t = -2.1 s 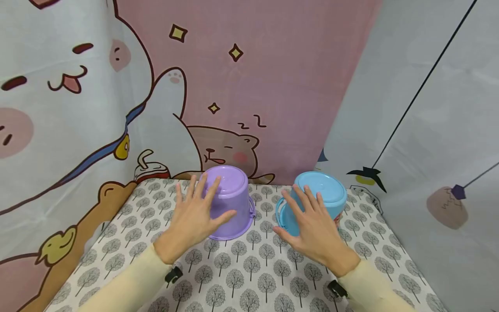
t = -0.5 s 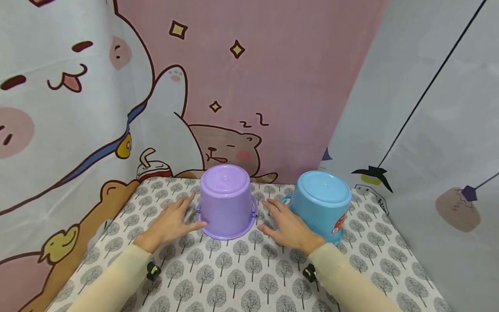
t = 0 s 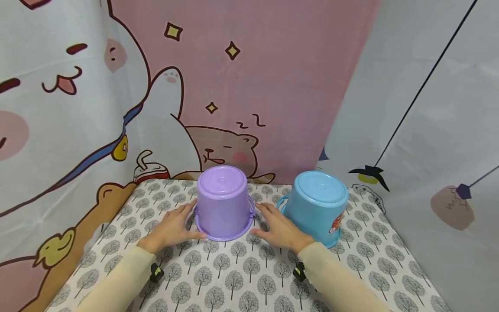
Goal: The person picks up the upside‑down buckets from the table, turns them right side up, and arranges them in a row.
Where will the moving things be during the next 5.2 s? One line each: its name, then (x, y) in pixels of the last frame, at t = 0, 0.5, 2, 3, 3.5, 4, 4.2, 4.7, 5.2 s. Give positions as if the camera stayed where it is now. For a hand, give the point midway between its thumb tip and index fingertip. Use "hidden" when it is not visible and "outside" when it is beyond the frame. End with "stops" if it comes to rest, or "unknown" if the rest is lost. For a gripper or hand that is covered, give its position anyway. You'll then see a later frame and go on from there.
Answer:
purple plastic bucket: (224, 204) (224, 204) (224, 204) (224, 201) (224, 197) (224, 190) (224, 188) (225, 182) (226, 170)
left hand: (206, 217) (207, 219) (211, 219) (207, 217) (206, 215) (206, 211) (205, 210) (204, 214) (200, 203)
right hand: (258, 217) (253, 220) (251, 219) (252, 217) (254, 213) (257, 208) (259, 211) (264, 206) (266, 199)

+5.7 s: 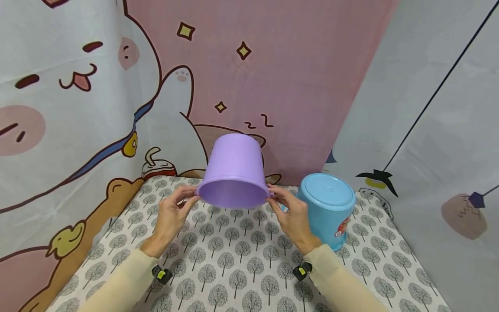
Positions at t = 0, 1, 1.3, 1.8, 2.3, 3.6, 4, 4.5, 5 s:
purple plastic bucket: (235, 172) (233, 180) (233, 184) (232, 187) (230, 191) (216, 196) stops
left hand: (204, 195) (201, 192) (201, 192) (200, 192) (199, 188) (186, 183) (187, 182) (209, 190) (244, 210)
right hand: (273, 196) (274, 196) (274, 196) (272, 195) (267, 193) (250, 188) (260, 191) (281, 197) (323, 203)

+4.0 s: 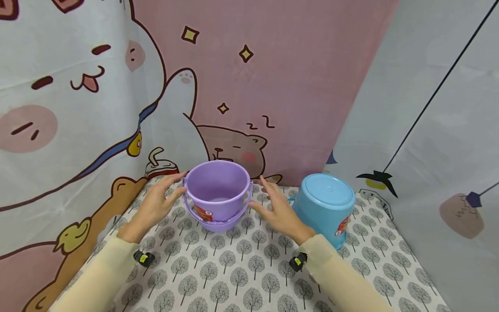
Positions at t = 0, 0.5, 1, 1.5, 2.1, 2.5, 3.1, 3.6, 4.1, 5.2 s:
left hand: (190, 181) (211, 188) (246, 207) (274, 223) (284, 226) (287, 229) (298, 228) (302, 230) (302, 227) (305, 222)
right hand: (261, 190) (281, 196) (323, 202) (350, 198) (362, 200) (360, 209) (355, 218) (349, 223) (347, 224) (347, 227)

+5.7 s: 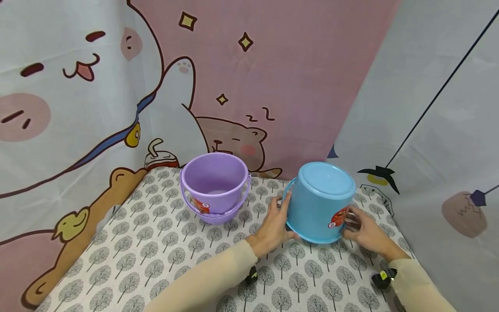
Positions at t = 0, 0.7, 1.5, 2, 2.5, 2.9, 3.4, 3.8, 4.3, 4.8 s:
blue plastic bucket: (320, 203) (314, 197) (313, 190) (315, 187) (314, 185) (314, 183) (315, 176) (315, 177) (313, 181) (316, 187)
left hand: (300, 214) (295, 210) (293, 206) (293, 207) (294, 214) (293, 216) (292, 211) (290, 207) (288, 205) (287, 202)
right hand: (346, 218) (349, 214) (352, 215) (356, 211) (357, 209) stops

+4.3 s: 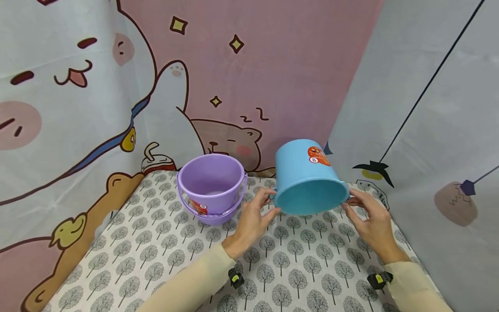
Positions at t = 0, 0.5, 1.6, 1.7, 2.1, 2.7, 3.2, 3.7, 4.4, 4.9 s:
blue plastic bucket: (308, 178) (310, 184) (309, 193) (309, 194) (309, 193) (307, 191) (307, 191) (308, 192) (304, 196) (301, 196)
left hand: (285, 202) (284, 200) (280, 200) (280, 200) (278, 199) (277, 198) stops

